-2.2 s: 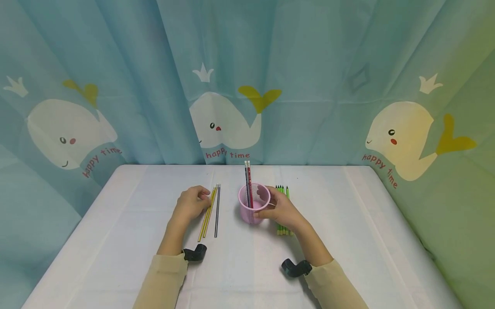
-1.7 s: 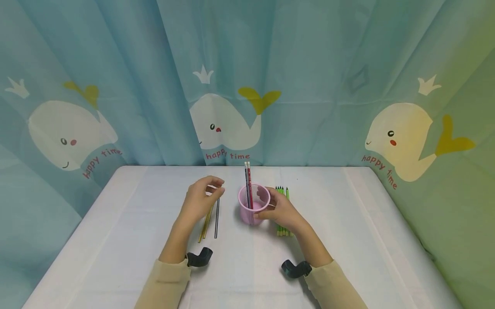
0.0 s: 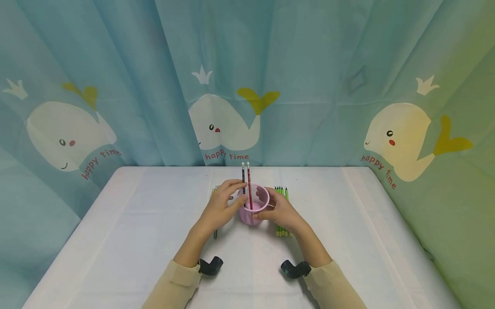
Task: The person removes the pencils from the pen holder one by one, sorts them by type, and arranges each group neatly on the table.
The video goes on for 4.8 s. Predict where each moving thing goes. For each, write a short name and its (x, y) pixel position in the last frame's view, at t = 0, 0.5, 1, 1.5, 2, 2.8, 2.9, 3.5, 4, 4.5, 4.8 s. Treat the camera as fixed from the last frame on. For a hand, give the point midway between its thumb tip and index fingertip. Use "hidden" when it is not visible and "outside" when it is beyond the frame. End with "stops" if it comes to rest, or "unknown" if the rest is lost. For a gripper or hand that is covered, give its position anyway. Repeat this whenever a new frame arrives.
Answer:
black striped pencil: (244, 185) (242, 184) (239, 181) (234, 177) (219, 175) (197, 178) (196, 178) (191, 188) (194, 199) (198, 206) (198, 211)
left hand: (247, 191) (245, 188) (242, 184) (236, 179) (220, 174) (199, 170) (198, 171) (193, 177) (197, 187) (201, 195) (202, 197)

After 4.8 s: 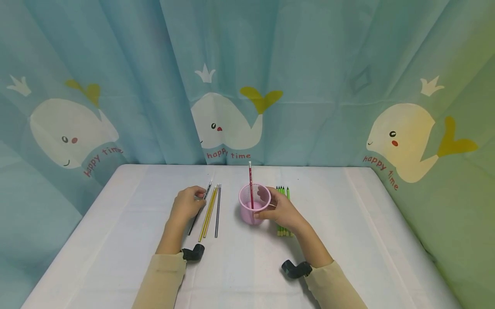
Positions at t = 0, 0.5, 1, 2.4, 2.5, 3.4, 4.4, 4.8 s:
red patterned pencil: (251, 185) (251, 185) (251, 185) (251, 185) (251, 185) (246, 183) (239, 177) (234, 173)
left hand: (203, 196) (204, 198) (206, 192) (256, 195) (256, 195) (251, 191) (244, 181) (238, 177)

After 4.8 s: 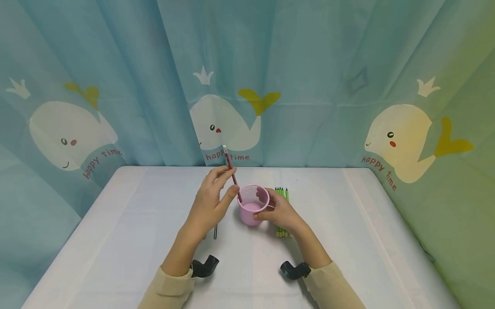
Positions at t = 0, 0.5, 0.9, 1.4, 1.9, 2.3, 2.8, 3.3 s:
red patterned pencil: (233, 174) (219, 168) (210, 175) (206, 175) (198, 176) (195, 187) (194, 200) (194, 208)
left hand: (237, 178) (223, 171) (212, 173) (202, 167) (199, 170) (199, 178) (199, 189) (199, 197)

